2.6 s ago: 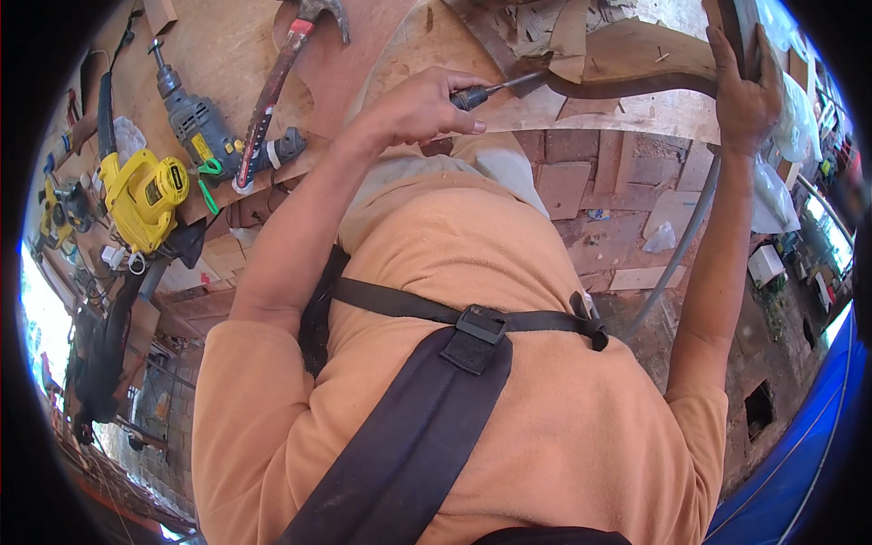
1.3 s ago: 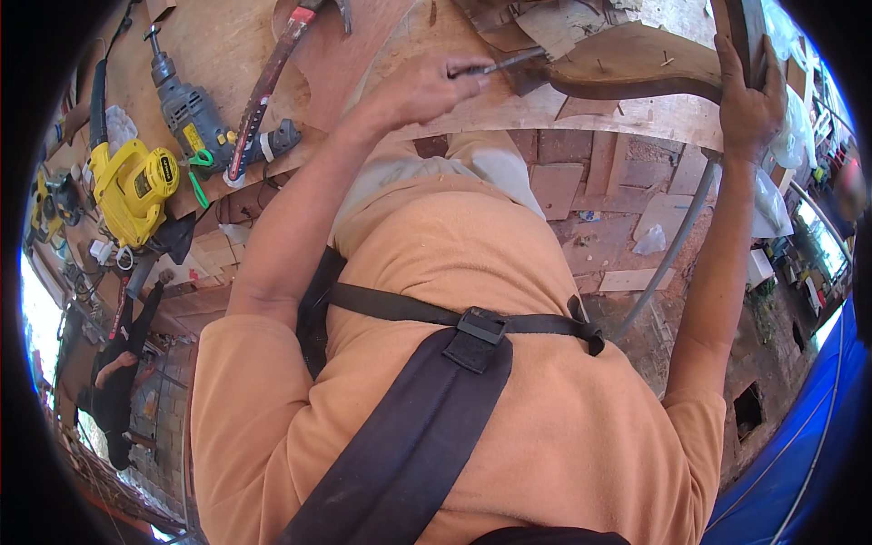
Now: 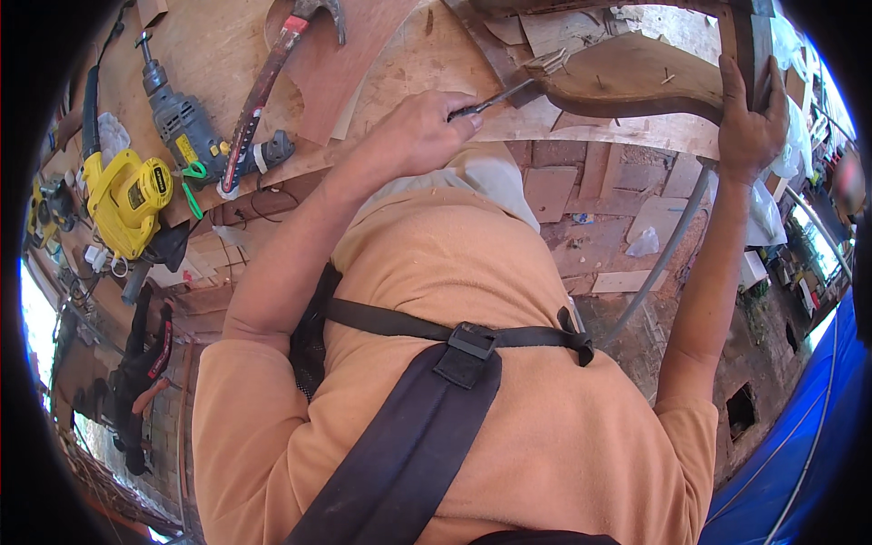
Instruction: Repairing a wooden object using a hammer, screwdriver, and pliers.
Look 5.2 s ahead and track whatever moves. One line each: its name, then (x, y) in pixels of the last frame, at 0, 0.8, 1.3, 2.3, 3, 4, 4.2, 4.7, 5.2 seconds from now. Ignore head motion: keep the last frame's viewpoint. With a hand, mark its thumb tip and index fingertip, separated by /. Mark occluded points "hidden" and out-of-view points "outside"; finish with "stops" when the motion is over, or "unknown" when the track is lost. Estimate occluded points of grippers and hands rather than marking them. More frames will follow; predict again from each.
black-handled flat screwdriver: (486, 104) (500, 105) (513, 103) (606, 104) (600, 91) (617, 79) (615, 82) (594, 81) (581, 83)
red-handled claw hammer: (270, 71) (270, 71) (270, 71) (284, 56) (268, 22) (535, 26) (538, 31) (412, 41) (299, 56)
curved dark wooden frame: (638, 48) (639, 49) (657, 58) stops
left hand: (478, 119)/(475, 110) (495, 124)/(491, 119) (503, 141)/(485, 131) (299, 67)/(284, 38) (297, 36)/(285, 39) (608, 57)/(590, 26) (600, 57)/(584, 28) (440, 45)/(443, 24) (312, 60)/(297, 48)
right hand: (717, 59)/(765, 60) (720, 59)/(765, 60) (563, 142)/(605, 83) (593, 97)/(613, 84) (592, 89)/(607, 75) (589, 71)/(603, 64) (583, 74)/(592, 67) (569, 71)/(586, 61) (567, 78)/(584, 69)

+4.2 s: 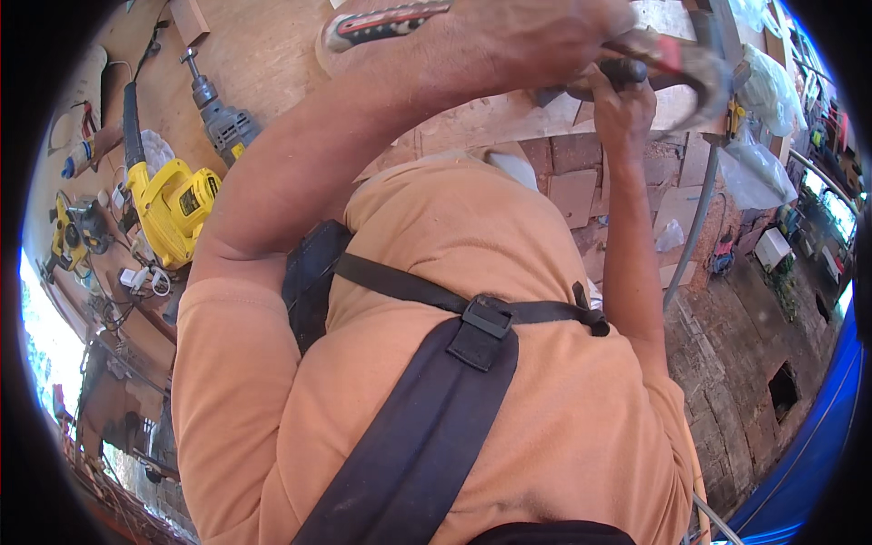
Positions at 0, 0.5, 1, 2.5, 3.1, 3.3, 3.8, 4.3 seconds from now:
black-handled flat screwdriver: (616, 71) (600, 74) (590, 77) (529, 91) (629, 92) (617, 90) (611, 86) (601, 87)
red-handled claw hammer: (559, 33) (456, 53) (347, 75) (375, 67) (344, 81) (356, 64) (415, 15) (569, 47)
left hand: (602, 47)/(586, 27) (474, 57)/(473, 40) (356, 81)/(340, 71) (385, 78)/(383, 44) (356, 90)/(346, 61) (373, 75)/(363, 46) (431, 30)/outside (587, 65)/(597, 54)
right hand: (590, 69)/(596, 62) (578, 68)/(589, 58) (578, 74)/(590, 65) (540, 94)/(541, 71) (615, 97)/(630, 81) (611, 95)/(622, 78) (608, 88)/(617, 72) (605, 84)/(614, 74)

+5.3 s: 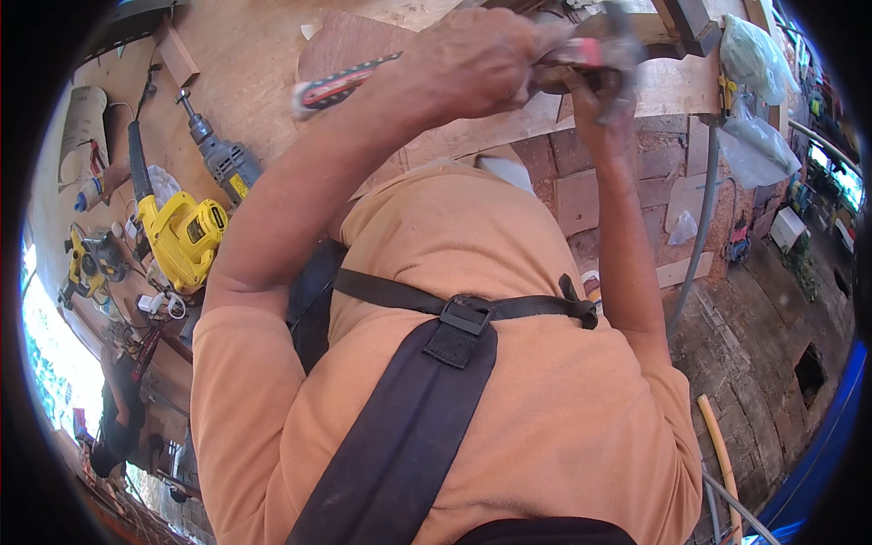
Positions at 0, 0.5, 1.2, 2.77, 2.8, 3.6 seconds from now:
black-handled flat screwdriver: (570, 69) (567, 64) (509, 32) (534, 60) stops
red-handled claw hammer: (497, 61) (333, 90) (303, 103) stops
curved dark wooden frame: (634, 25) (634, 25) (634, 25) (580, 28) stops
left hand: (538, 66)/(561, 35) (343, 98)/(339, 65) (421, 51)/(406, 18) (528, 92)/(514, 85) (531, 93)/(516, 87) (535, 84)/(516, 78)
right hand: (564, 69)/(574, 61) (555, 63)/(574, 54) (505, 43)/(517, 30) outside stops

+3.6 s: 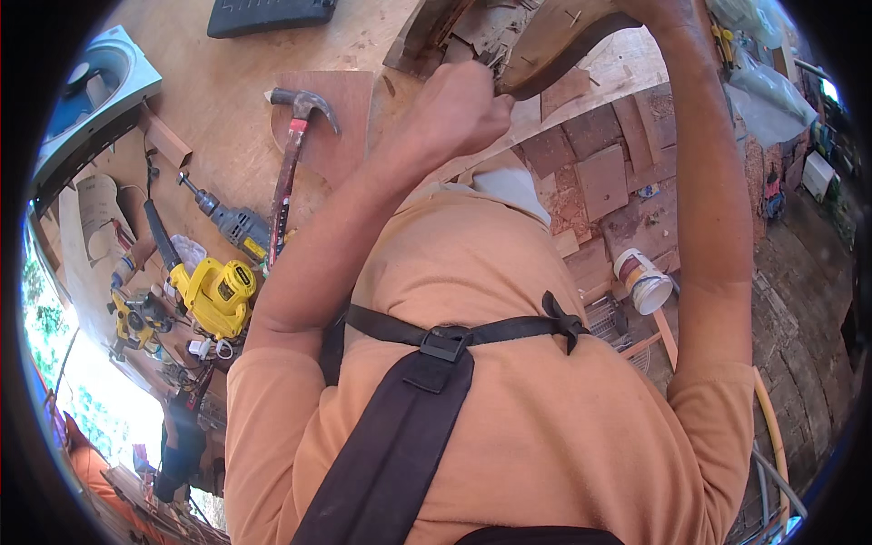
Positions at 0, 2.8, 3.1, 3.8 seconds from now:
black-handled flat screwdriver: (493, 68) (489, 114) stops
left hand: (495, 95)/(477, 92) (499, 109)/(499, 109) (499, 105)/(496, 109) (496, 109)/(493, 112)

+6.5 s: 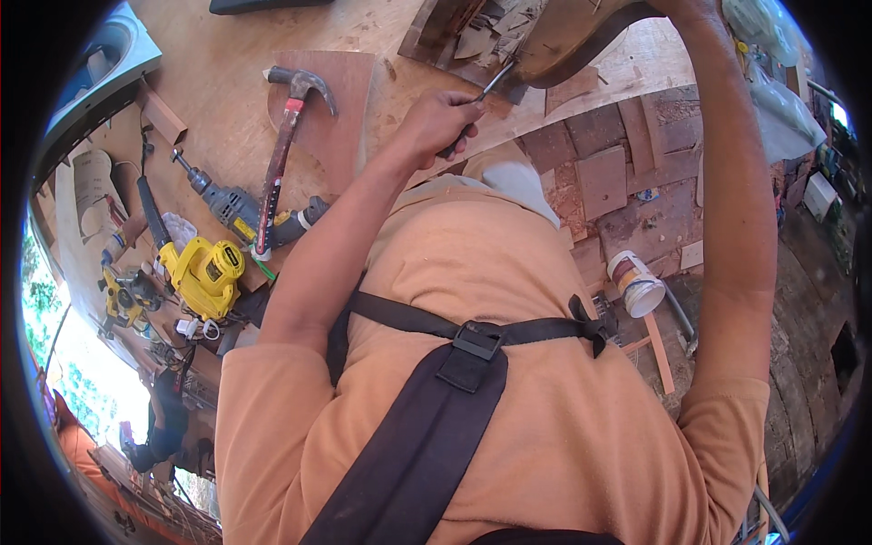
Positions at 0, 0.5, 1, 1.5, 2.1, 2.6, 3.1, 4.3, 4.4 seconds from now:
black-handled flat screwdriver: (480, 99) (480, 98) (465, 87) (460, 61) (485, 94) (485, 95) (493, 109) (520, 55) (514, 41)
curved dark wooden frame: (538, 19) (538, 16) (537, 15) (536, 14) (532, 12) (531, 10) (533, 7) outside outside
left hand: (482, 110)/(482, 116) (479, 115)/(479, 110) (466, 108)/(461, 102) (468, 72)/(456, 67) (486, 116)/(487, 97) (487, 115)/(487, 96) (488, 132)/(490, 113) (539, 72)/(537, 57) (533, 70)/(530, 52)

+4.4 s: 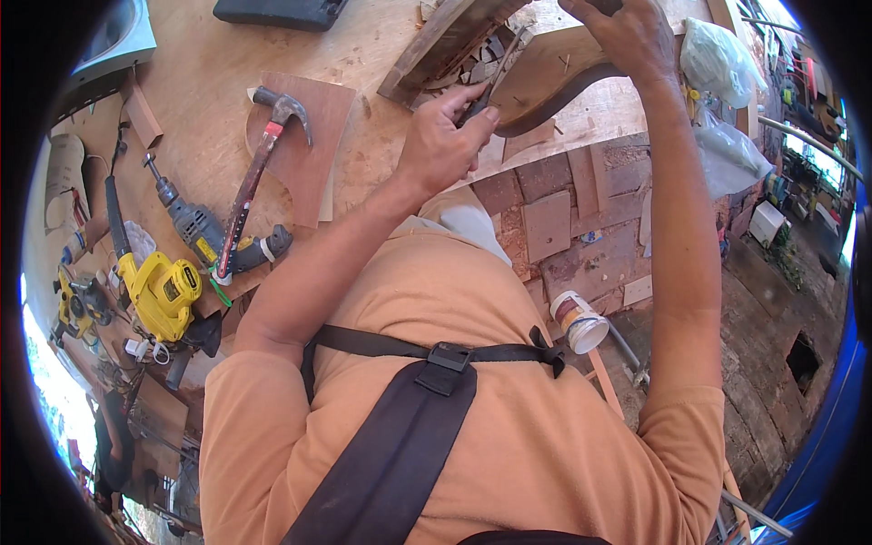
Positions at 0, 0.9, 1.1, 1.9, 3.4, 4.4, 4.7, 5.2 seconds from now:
black-handled flat screwdriver: (488, 91) (525, 112) (511, 110) (471, 116) (225, 127) (244, 126) hidden hidden
curved dark wooden frame: (518, 48) (517, 43) (518, 44) (520, 46) (490, 59) (501, 45) stops
left hand: (502, 120)/(500, 102) (524, 131)/(524, 120) (517, 135)/(512, 121) (487, 122)/(480, 106) (237, 139)/(221, 127) (293, 151)/(276, 141) (287, 144)/(282, 126) (288, 69)/(268, 52)
right hand: outside outside outside outside (547, 1)/outside (582, 9)/outside (566, 13)/outside (532, 1)/outside

